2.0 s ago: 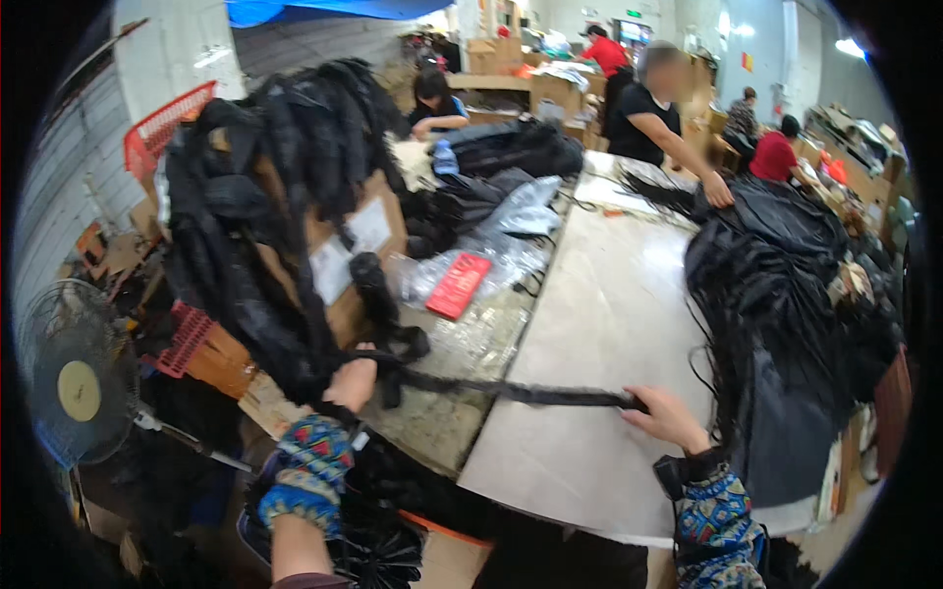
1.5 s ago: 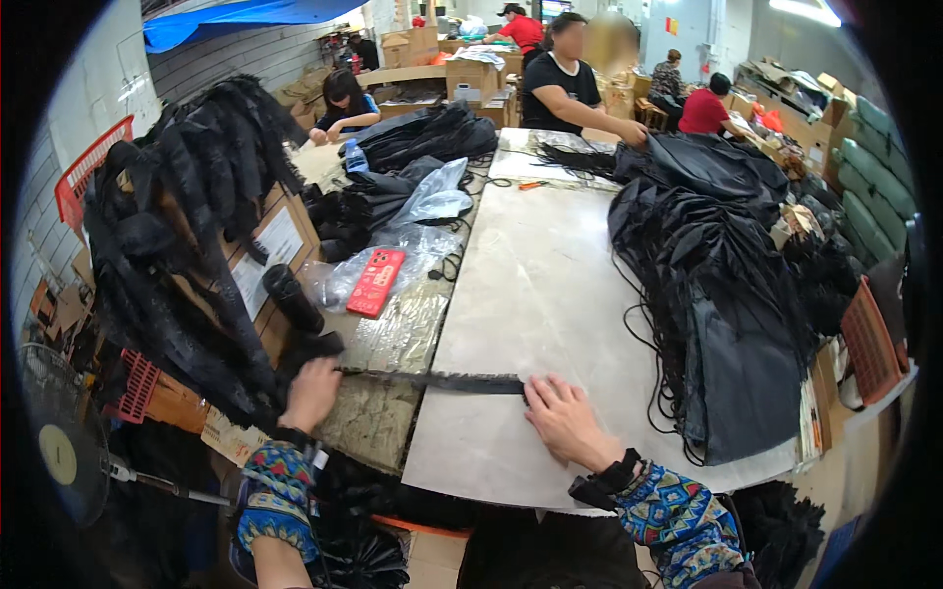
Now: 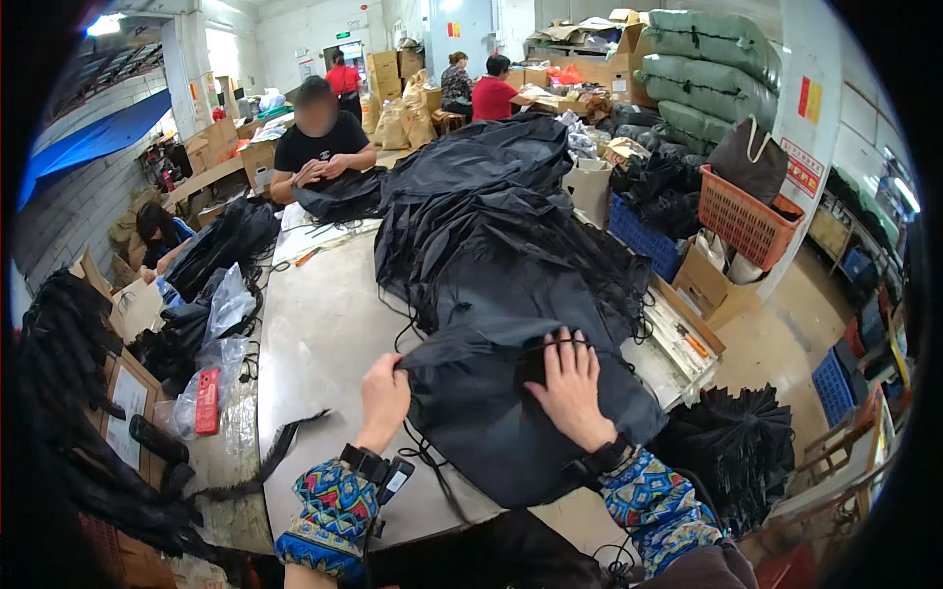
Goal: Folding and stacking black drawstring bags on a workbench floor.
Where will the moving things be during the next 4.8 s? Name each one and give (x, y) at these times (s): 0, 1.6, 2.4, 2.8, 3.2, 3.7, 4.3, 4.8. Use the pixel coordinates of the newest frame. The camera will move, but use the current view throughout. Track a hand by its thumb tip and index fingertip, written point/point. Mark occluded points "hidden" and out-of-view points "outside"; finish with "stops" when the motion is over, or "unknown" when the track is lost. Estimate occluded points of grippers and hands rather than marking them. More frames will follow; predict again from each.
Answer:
black drawstring bag: (508, 412) (363, 489) (363, 486) (343, 462) (335, 462) (347, 443) (355, 446) (357, 473)
left hand: (408, 371)/(401, 356) (343, 499)/(346, 502) (324, 450)/(316, 431) (318, 401)/(315, 402) (353, 480)/(344, 479) (274, 421)/(250, 408) (277, 414)/(254, 385) (318, 483)/(322, 468)
right hand: (532, 384)/(548, 341) (329, 459)/(312, 438) (470, 324)/(476, 332) (360, 432)/(381, 408) (395, 446)/(401, 436) (382, 354)/(382, 337) (386, 367)/(389, 368) (407, 355)/(388, 350)

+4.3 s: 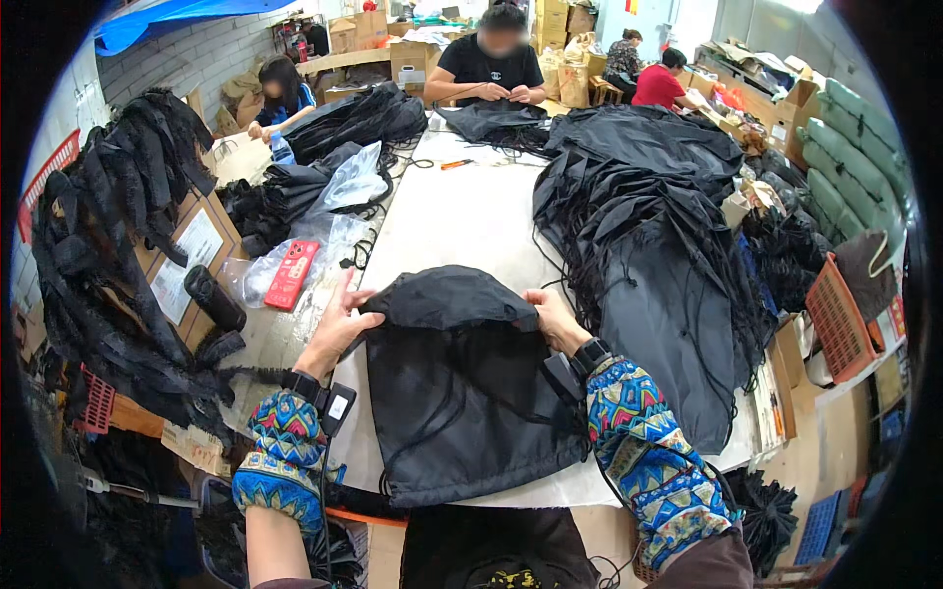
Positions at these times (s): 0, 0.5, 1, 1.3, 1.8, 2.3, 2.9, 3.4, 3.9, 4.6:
black drawstring bag: (464, 386) (472, 423) (476, 440) (475, 465) (451, 418) (436, 409) (441, 407) (442, 407) (275, 363) (271, 347)
black drawstring bag: (666, 339) (666, 339) (666, 339) (666, 339) (666, 339) (666, 339) (666, 339) (666, 339) (666, 339) (676, 373)
left hand: (373, 316)/(356, 275) (394, 407)/(407, 393) (486, 440)/(497, 400) (492, 453)/(502, 417) (372, 404)/(390, 396) (371, 424)/(355, 418) (461, 423)/(434, 382) (424, 392)/(404, 376) (255, 369)/(244, 368) (303, 378)/(286, 337)
right hand: (510, 309)/(512, 310) (547, 308)/(530, 294) (554, 481)/(531, 457) (541, 534)/(530, 517) (521, 373)/(528, 361) (505, 361)/(524, 358) (454, 399)/(453, 363) (498, 373)/(506, 343) (512, 372)/(519, 344) (605, 388)/(644, 356)

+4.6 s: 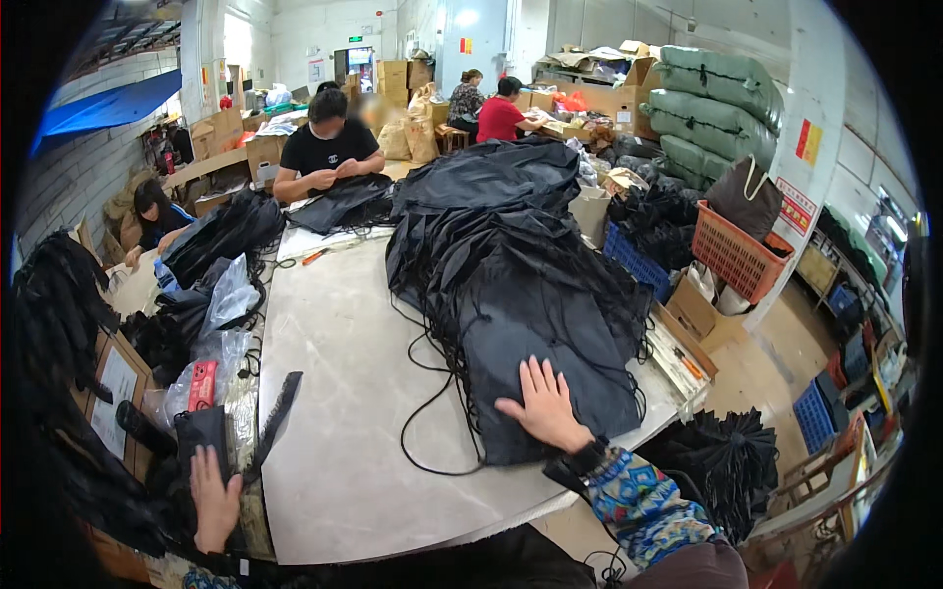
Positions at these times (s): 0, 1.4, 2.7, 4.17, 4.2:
black drawstring bag: (548, 375) (359, 499) (378, 499) (367, 462) (367, 461)
left hand: (239, 485)/(213, 453) outside (335, 456)/(346, 426) (358, 495)/(338, 483) (359, 490)/(341, 480)
right hand: (495, 412)/(519, 372) (325, 449)/(326, 416) (496, 434)/(498, 407) (408, 464)/(416, 446) (404, 463)/(411, 446)

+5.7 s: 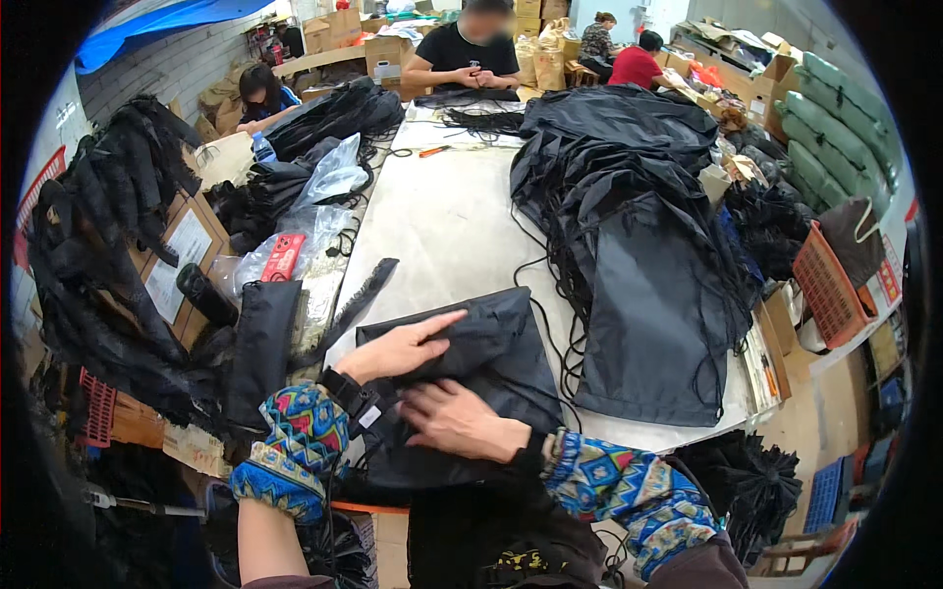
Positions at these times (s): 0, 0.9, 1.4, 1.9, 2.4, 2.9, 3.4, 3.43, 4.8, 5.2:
black drawstring bag: (460, 390) (455, 420) (440, 401) (443, 389) (436, 384) (437, 381) (291, 320) (263, 323) (251, 340) (251, 340)
black drawstring bag: (651, 324) (651, 324) (651, 324) (651, 324) (651, 324) (651, 324) (651, 324) (651, 324) (515, 430) (493, 414)
left hand: (447, 347)/(461, 316) (442, 430)/(484, 412) (355, 390)/(390, 390) (377, 394)/(369, 401) (478, 392)/(470, 352) (440, 366)/(433, 345) (280, 334)/(272, 325) (259, 331)/(255, 326) (486, 327)/(478, 304) (373, 419)/(378, 416)
right hand: (413, 441)/(407, 408) (551, 475)/(540, 463) (521, 353)/(528, 346) (524, 356)/(531, 353) (523, 346)/(538, 344) (479, 382)/(506, 342) (520, 368)/(526, 342) (519, 368)/(525, 342) (509, 378)/(508, 347) (444, 371)/(456, 328)

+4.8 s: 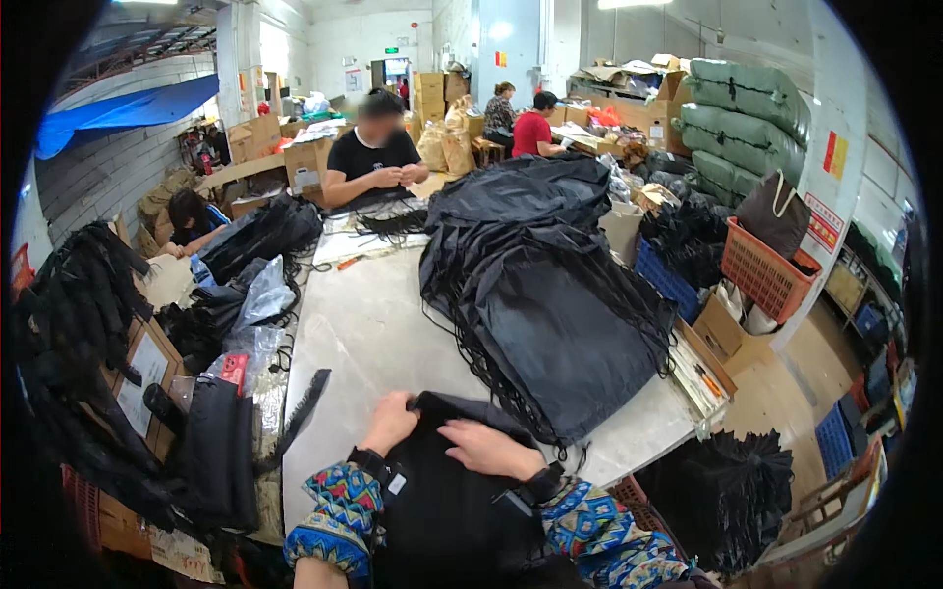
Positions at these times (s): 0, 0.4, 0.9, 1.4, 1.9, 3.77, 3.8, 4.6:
black drawstring bag: (457, 493) (427, 481) (422, 468) (427, 462) (420, 473) (408, 482) (409, 482) (390, 457)
left hand: (423, 413)/(412, 395) (339, 506)/(343, 504) (382, 496)/(389, 494) (372, 465)/(382, 439) (374, 415)/(367, 392) (423, 490)/(428, 456) (424, 494)/(429, 460) (337, 469)/(325, 470)
right hand: (450, 452)/(444, 427) (394, 457)/(397, 419) (396, 425)/(392, 403) (508, 375)/(510, 378) (409, 425)/(418, 429) (504, 487)/(468, 486) (499, 488)/(463, 485) (466, 423)/(464, 436)

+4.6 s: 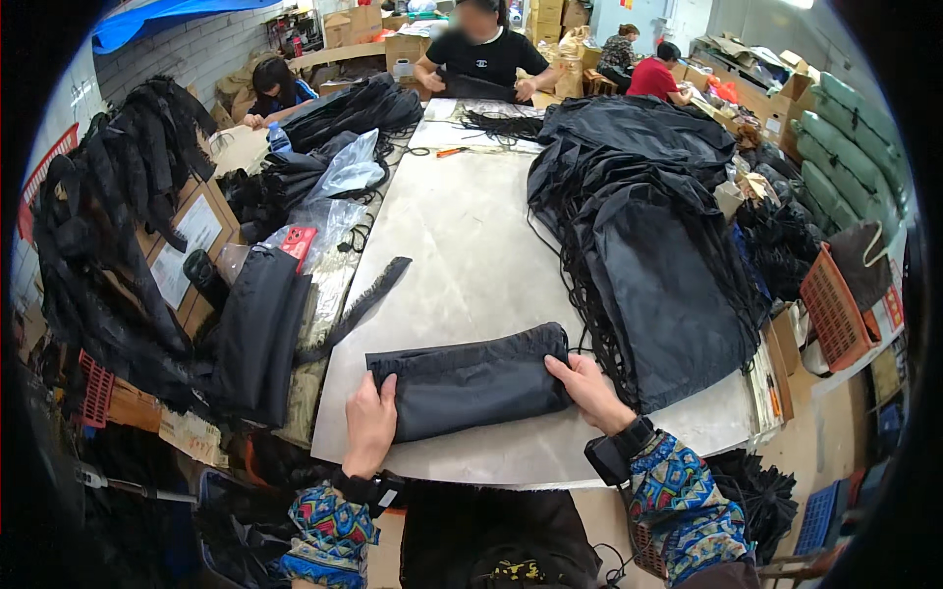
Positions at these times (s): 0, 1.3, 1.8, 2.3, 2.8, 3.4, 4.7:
black drawstring bag: (469, 383) (460, 384) (468, 387) (253, 315) (267, 322) (247, 329) (247, 329)
black drawstring bag: (675, 297) (675, 297) (675, 297) (675, 297) (675, 297) (625, 355) (469, 369)
left hand: (390, 377)/(374, 374) (384, 398)/(375, 400) (447, 363)/(433, 346) (223, 311)/(221, 313) (238, 312)/(221, 290) (512, 381)/(518, 344) (408, 309)/(372, 268)
right hand: (547, 358)/(538, 371) (492, 394)/(501, 352) (502, 391)/(510, 349) (522, 383)/(529, 351) (528, 380)/(538, 347) (550, 424)/(560, 392) (485, 409)/(475, 365)

